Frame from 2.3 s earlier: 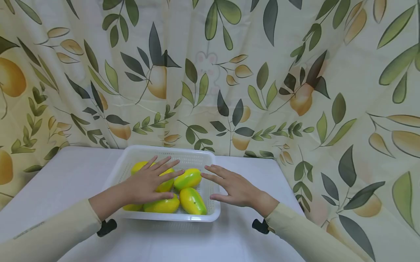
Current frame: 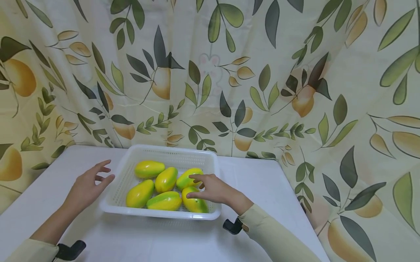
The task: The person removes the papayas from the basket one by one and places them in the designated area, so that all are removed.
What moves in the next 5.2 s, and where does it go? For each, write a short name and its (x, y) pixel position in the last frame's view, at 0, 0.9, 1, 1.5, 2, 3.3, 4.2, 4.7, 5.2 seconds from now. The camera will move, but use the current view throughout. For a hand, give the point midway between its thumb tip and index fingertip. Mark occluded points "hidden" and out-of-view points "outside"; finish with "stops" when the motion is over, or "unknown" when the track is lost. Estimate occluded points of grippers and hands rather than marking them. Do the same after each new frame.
yellow-green papaya: (194, 201) (194, 201) (194, 201) (194, 200) (194, 200) (192, 199) (191, 195) (194, 190) (199, 185)
left hand: (120, 168) (119, 178) (119, 179) (119, 181) (119, 182) (119, 184) stops
right hand: (196, 186) (194, 186) (194, 187) (195, 190) (196, 194) (196, 192) (197, 187) (201, 181) (207, 175)

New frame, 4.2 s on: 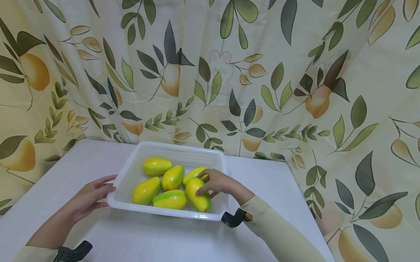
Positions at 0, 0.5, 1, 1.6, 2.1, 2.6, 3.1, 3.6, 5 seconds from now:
yellow-green papaya: (198, 194) (201, 190) (205, 184) (212, 179) (219, 176) (223, 174) (226, 172) (230, 170) (236, 170)
right hand: (203, 186) (208, 181) (214, 175) (221, 169) (228, 166) (233, 164) (236, 162) (241, 161) (248, 162)

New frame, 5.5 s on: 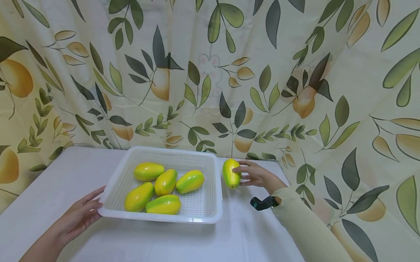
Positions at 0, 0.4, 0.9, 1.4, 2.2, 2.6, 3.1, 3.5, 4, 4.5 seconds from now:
yellow-green papaya: (231, 174) (231, 176) (231, 178) (230, 181) (230, 182) (230, 182) (223, 180) stops
right hand: (243, 166) (243, 169) (242, 172) (242, 174) (242, 175) (243, 176) (244, 176) (246, 174) (241, 166) (223, 164)

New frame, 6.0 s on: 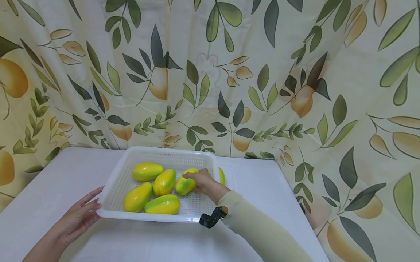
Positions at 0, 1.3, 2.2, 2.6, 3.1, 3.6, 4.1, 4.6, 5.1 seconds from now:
yellow-green papaya: (187, 182) (187, 182) (186, 181) (184, 180) (182, 178) (187, 172) (203, 164) (222, 164) (232, 166)
right hand: (200, 174) (198, 174) (196, 174) (193, 173) (192, 171) (197, 164) (213, 157) (232, 157) (243, 160)

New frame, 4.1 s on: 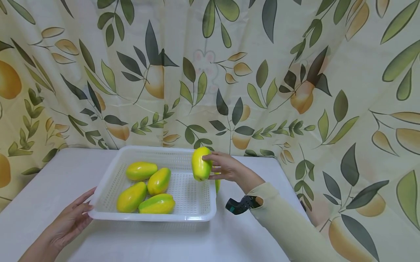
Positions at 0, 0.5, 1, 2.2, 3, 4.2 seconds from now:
yellow-green papaya: (201, 164) (221, 163) (232, 165) (236, 175) (234, 180) (230, 182)
right hand: (212, 156) (231, 156) (242, 158) (248, 170) (245, 177) (244, 176)

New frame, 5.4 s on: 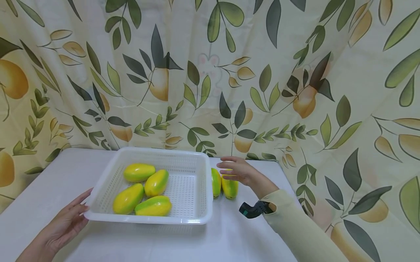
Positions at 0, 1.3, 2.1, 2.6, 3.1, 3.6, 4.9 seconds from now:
right hand: (226, 162) (180, 181) (171, 192) (169, 198) (168, 200) stops

